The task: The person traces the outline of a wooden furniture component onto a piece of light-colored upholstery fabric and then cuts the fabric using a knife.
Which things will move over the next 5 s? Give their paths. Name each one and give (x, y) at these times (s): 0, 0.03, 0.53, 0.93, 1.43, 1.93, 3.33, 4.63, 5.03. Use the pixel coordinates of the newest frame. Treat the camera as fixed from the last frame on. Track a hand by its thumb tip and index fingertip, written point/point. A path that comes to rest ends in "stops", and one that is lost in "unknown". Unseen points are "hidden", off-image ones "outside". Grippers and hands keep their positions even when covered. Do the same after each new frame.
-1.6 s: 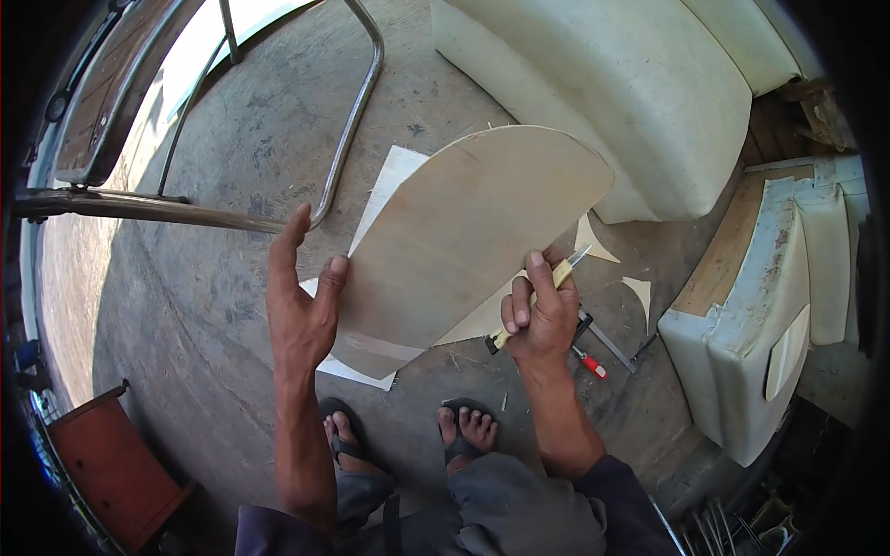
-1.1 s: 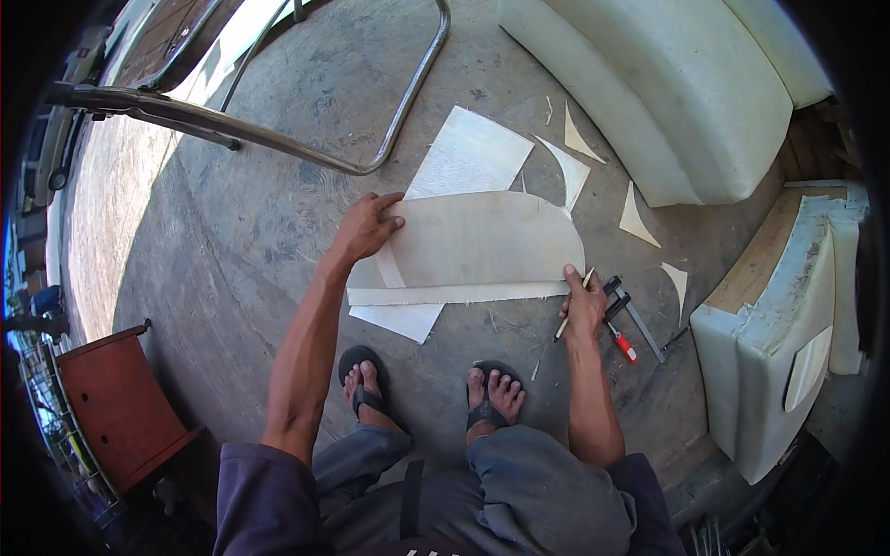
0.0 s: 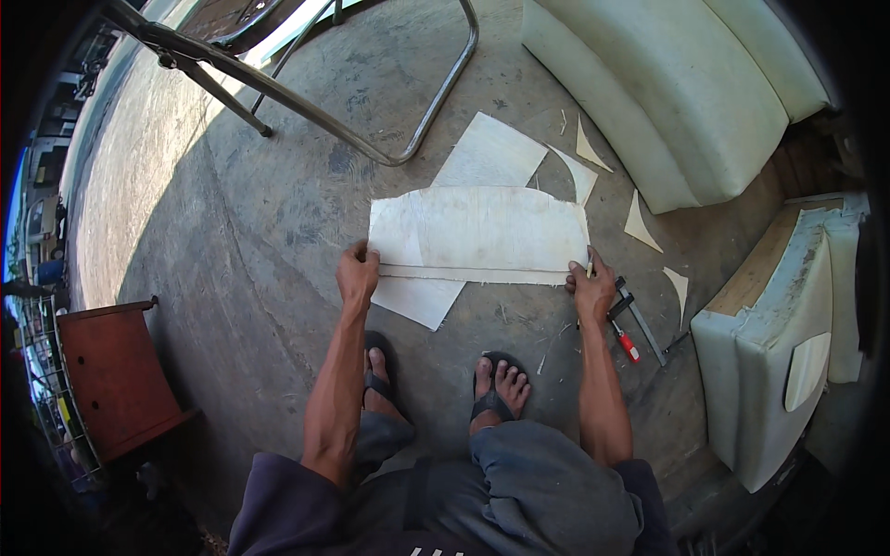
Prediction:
rounded plywood template: (476, 231) (478, 228) (483, 238) (482, 237) (481, 238) (487, 235) (483, 236) (492, 232) (497, 233)
rectangular pale sheet with frayed edges: (476, 245) (478, 244) (483, 240) stops
yellow utility knife: (588, 270) (590, 269) (599, 274) (598, 274) (595, 275) (603, 279) (600, 279) (601, 282) (586, 361)
left hand: (376, 253)/(366, 246) (374, 247)/(365, 240) (376, 260)/(369, 253) (377, 259)/(371, 251) (377, 261)/(372, 252) (380, 262)/(367, 252) (385, 260)/(366, 253) (423, 248)/(467, 252) (430, 245)/(460, 251)
right hand: (576, 267)/(588, 251) (575, 263)/(587, 248) (585, 272)/(597, 258) (585, 270)/(598, 258) (583, 270)/(597, 258) (584, 273)/(597, 262) (584, 268)/(598, 258) (585, 272)/(601, 263) (577, 355)/(589, 348)

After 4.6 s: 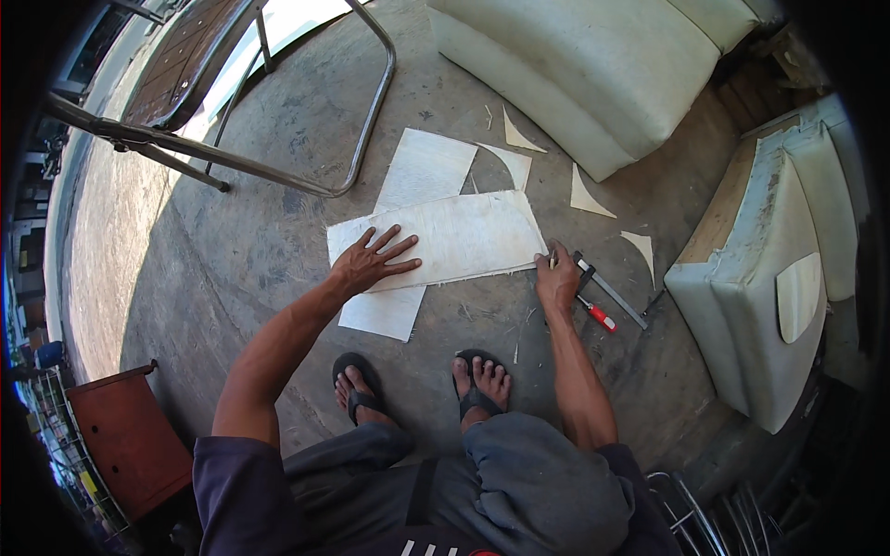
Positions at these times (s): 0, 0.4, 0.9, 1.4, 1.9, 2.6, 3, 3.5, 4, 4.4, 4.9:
rounded plywood template: (439, 239) (445, 239) (438, 237) (432, 245) (432, 248) (435, 247) (432, 244) (428, 246) (430, 246) (430, 245) (420, 245)
yellow utility knife: (552, 261) (553, 341) (560, 366) stops
black pen: (652, 302) (652, 302) (651, 297) (535, 232) (538, 240) (539, 235) (541, 229) (448, 239) (425, 252) (423, 250) (432, 245)
left hand: (378, 269)/(420, 264) (384, 264)/(413, 264) (396, 268)/(439, 269) (401, 279)/(447, 277) (400, 283)/(445, 280) (396, 273)/(448, 277) (391, 270)/(446, 272) (402, 275)/(445, 275) (401, 276)/(434, 272) (407, 270)/(436, 270) (373, 271)/(350, 251)
right hand: (539, 255)/(553, 243) (550, 338)/(561, 328) (645, 306)/(653, 305) (516, 278)/(533, 229) (514, 287)/(534, 240) (517, 283)/(532, 236) (525, 263)/(542, 222) (451, 287)/(445, 250) (425, 288)/(423, 259) (424, 286)/(422, 255) (429, 281)/(430, 245)

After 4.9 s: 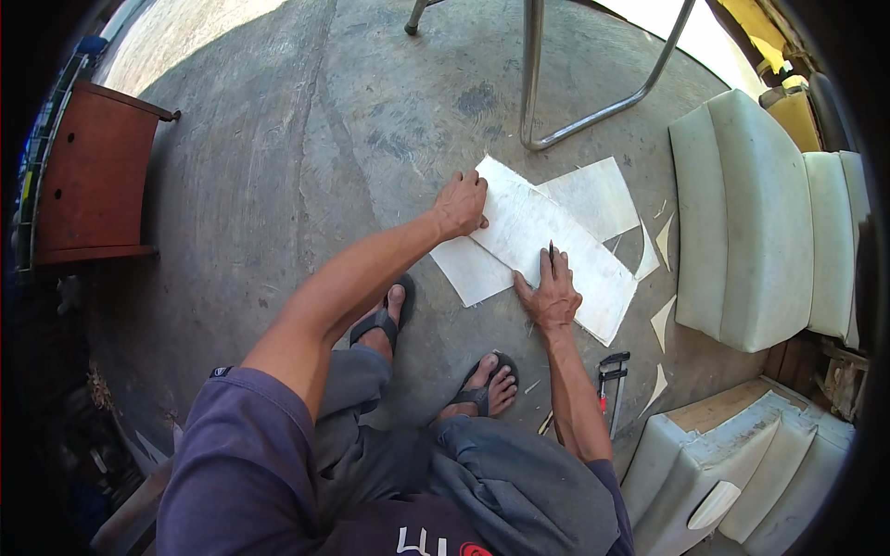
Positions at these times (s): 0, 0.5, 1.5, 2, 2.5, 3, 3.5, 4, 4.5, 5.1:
black pen: (552, 254) (555, 253) (546, 253) (546, 268) (596, 317) (623, 313) (612, 264) (618, 271) (611, 343) (592, 364)
left hand: (483, 225)/(478, 190) (489, 208)/(482, 180) (510, 240)/(531, 215) (508, 269)/(537, 227) (545, 260)/(579, 279) (550, 271)/(576, 298) (546, 277)/(574, 303) (546, 279)/(574, 309) (545, 274)/(573, 305) (547, 271)/(575, 304)
right hand: (520, 275)/(547, 251) (522, 274)/(549, 251) (516, 274)/(542, 250) (524, 291)/(543, 269) (574, 330)/(590, 316) (624, 303)/(619, 304) (611, 257)/(606, 255) (615, 267)/(612, 266) (610, 336)/(609, 337) (594, 355)/(597, 354)

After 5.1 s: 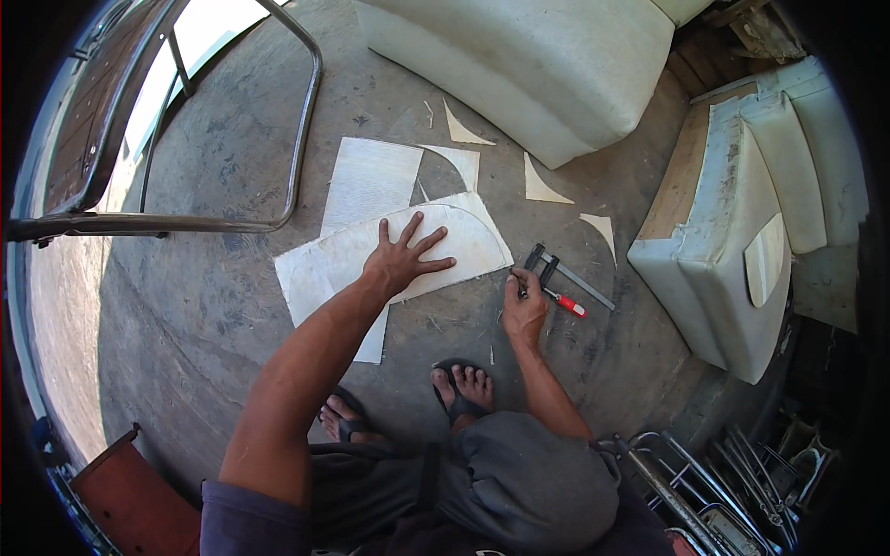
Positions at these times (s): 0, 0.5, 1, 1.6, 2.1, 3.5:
black pen: (520, 284) (492, 288) (396, 323) (395, 321) (427, 310) (292, 297)
left hand: (405, 267)/(454, 261) (413, 270)/(455, 262) (419, 271)/(457, 261) (406, 273)/(458, 262) (406, 276)/(455, 264) (398, 246)/(380, 222)
right hand: (512, 278)/(517, 271) (488, 279)/(497, 277) (389, 316)/(395, 310) (388, 318)/(388, 310) (420, 308)/(423, 301) (294, 308)/(299, 303)

